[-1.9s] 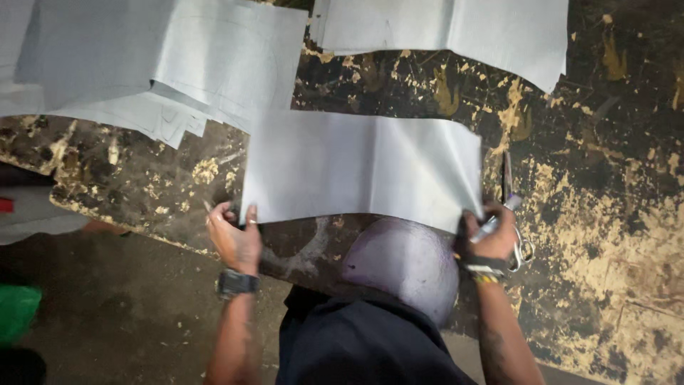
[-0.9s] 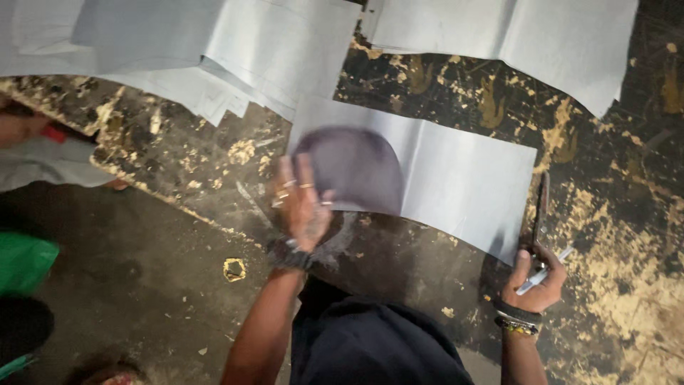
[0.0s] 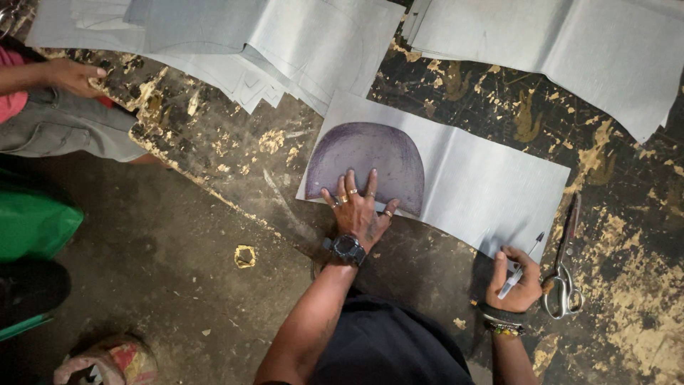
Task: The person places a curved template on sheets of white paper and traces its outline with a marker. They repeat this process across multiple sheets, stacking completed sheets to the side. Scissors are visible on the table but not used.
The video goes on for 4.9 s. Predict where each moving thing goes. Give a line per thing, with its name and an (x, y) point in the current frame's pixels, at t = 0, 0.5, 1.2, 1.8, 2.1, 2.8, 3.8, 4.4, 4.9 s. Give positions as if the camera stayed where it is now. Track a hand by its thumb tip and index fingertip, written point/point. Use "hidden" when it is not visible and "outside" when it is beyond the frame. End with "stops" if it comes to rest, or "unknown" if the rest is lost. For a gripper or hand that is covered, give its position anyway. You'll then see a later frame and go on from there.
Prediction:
purple curved template: (366, 167) (366, 166) (377, 156) (381, 154) (364, 173) (362, 174) (359, 174) (361, 169) (361, 168)
white marker pen: (520, 266) (519, 262) (326, 156) (314, 160) (350, 126) (332, 144) (343, 125) (443, 193) (452, 222)
right hand: (502, 253)/(513, 251) (501, 250)/(510, 249) (311, 171)/(319, 170) (306, 174)/(320, 176) (338, 135)/(342, 135) (320, 157)/(325, 153) (333, 131)/(328, 133) (428, 183)/(432, 185) (444, 225)/(443, 209)

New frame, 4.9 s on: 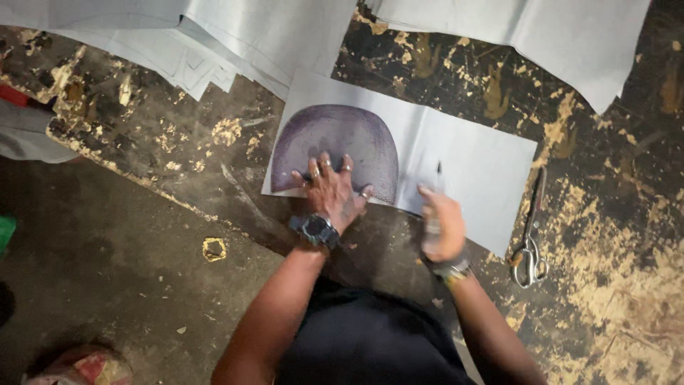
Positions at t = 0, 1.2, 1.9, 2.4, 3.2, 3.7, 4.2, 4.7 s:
purple curved template: (337, 150) (348, 147) (349, 146) (348, 148) (344, 145) (343, 146) (339, 148) (459, 188)
white marker pen: (435, 203) (315, 192) (321, 192) (316, 193) (413, 189) (426, 195) (466, 201) (512, 269)
left hand: (369, 188)/(344, 156) (354, 145)/(339, 152) (353, 145)/(337, 155) (353, 145)/(334, 155) (354, 151)/(346, 150) (356, 163)/(347, 145) (360, 183)/(345, 153) (473, 235)/(469, 196)
right hand: (426, 207)/(425, 191) (297, 195)/(291, 189) (303, 197)/(298, 192) (298, 197)/(292, 191) (397, 192)/(387, 188) (411, 195)/(406, 196) (448, 193)/(441, 188) (502, 252)/(518, 239)

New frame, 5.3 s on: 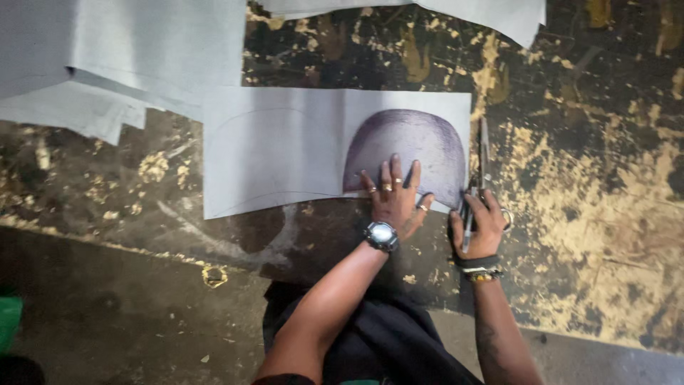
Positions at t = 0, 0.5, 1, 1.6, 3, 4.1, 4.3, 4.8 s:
purple curved template: (405, 154) (406, 153) (406, 154) (399, 152) (404, 161) (419, 146) stops
white marker pen: (468, 219) (471, 220) (471, 219) (418, 144) (486, 132) (401, 190) (395, 192) (466, 194)
left hand: (430, 197)/(415, 162) (430, 198)/(416, 163) (432, 198)/(417, 163) (428, 208)/(414, 180) (429, 202)/(415, 167) (424, 161)/(423, 159) (430, 159)/(418, 157) (420, 162)/(426, 158)
right hand: (455, 213)/(469, 196) (456, 214)/(470, 197) (457, 216)/(471, 199) (403, 149)/(396, 153) (464, 127)/(470, 134) (377, 196)/(378, 185) (371, 194)/(371, 188) (447, 193)/(443, 190)

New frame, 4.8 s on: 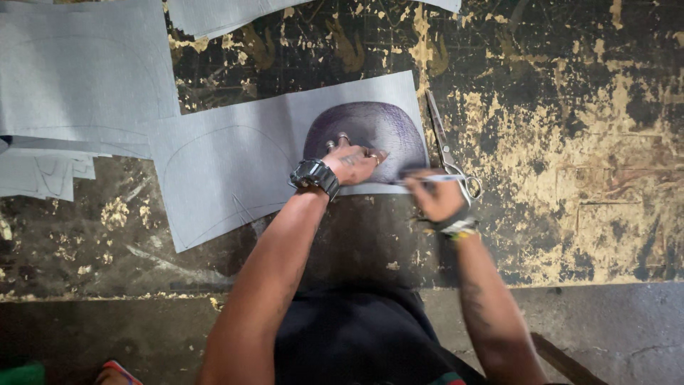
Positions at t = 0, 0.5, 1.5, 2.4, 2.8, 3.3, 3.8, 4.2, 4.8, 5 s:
purple curved template: (366, 141) (366, 220) (357, 231) stops
white marker pen: (430, 179) (487, 214) (474, 216) (466, 227) (493, 233) (431, 211) (398, 103) (389, 106) (460, 166) (430, 202)
creased white sheet: (293, 151) (293, 151) (237, 130) (64, 112) stops
creased white sheet: hidden hidden outside outside outside (312, 8) (272, 119) (273, 120) (297, 141) (301, 139)
large metal scissors: (446, 155) (446, 155) (455, 175) (455, 183) (499, 192) (485, 166) stops
left hand: (375, 158)/(384, 152) (396, 255)/(365, 247) (72, 147)/(67, 143) (228, 56)/(200, 54) (215, 60)/(208, 67) (230, 128)/(224, 134) (190, 241)/(183, 244) (197, 226)/(186, 229) (227, 233)/(208, 235) (318, 229)/(286, 214)
right hand: (410, 182)/(407, 180) (480, 199)/(481, 190) (462, 208)/(472, 199) (445, 219)/(465, 205) (480, 223)/(496, 220) (423, 197)/(433, 186) (386, 100)/(408, 83) (377, 106)/(387, 95) (434, 157)/(458, 144) (408, 199)/(429, 188)

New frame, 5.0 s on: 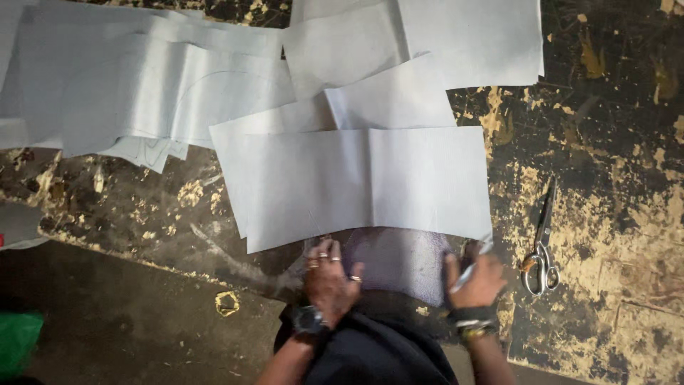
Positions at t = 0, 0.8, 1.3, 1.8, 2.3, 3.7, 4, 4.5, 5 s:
purple curved template: (390, 262) (369, 274) (278, 198) (278, 198) (287, 199) (301, 199) stops
white marker pen: (471, 267) (449, 275) (373, 180) (459, 181) (488, 203) (415, 221) (415, 223) (393, 245) (393, 244)
creased white sheet: (370, 180) (370, 180) (357, 173) (358, 176) (364, 187) (354, 194) stops
left hand: (360, 264)/(334, 242) (352, 268)/(320, 241) (317, 220)/(295, 196) (320, 222)/(297, 197) (328, 222)/(305, 199) (342, 224)/(316, 198) stops
right hand: (449, 258)/(473, 252) (422, 285)/(433, 275) (354, 192)/(366, 165) (427, 178)/(474, 164) (467, 198)/(487, 188) (397, 224)/(405, 207) (394, 228)/(402, 209) (382, 253)/(382, 233) (382, 250)/(381, 230)

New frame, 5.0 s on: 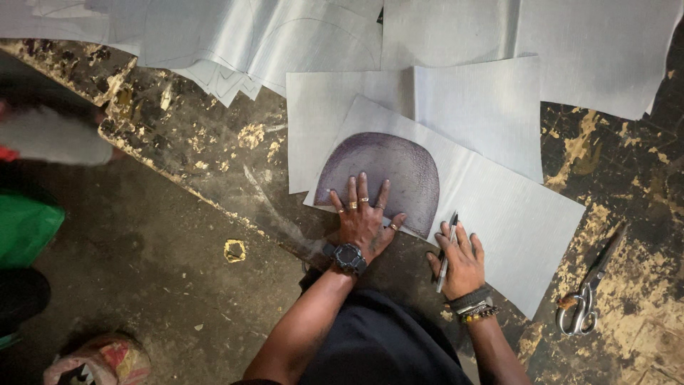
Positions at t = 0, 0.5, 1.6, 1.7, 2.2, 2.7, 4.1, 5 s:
purple curved template: (379, 180) (378, 180) (385, 177) (387, 177) (387, 173) (379, 184) (393, 187) (405, 189)
white marker pen: (447, 252) (446, 253) (374, 180) (357, 177) (332, 179) (376, 135) (436, 228) (388, 228)
left hand: (402, 215)/(384, 180) (402, 215)/(384, 180) (404, 219)/(387, 183) (401, 221)/(385, 187) (405, 224)/(391, 194) (409, 226)/(391, 190) (404, 218)/(405, 177) (369, 185)/(406, 166)
right hand: (432, 254)/(439, 235) (431, 255)/(439, 235) (360, 188)/(359, 187) (347, 185)/(352, 185) (322, 188)/(326, 188) (363, 136)/(362, 138) (435, 222)/(435, 203) (377, 218)/(363, 220)

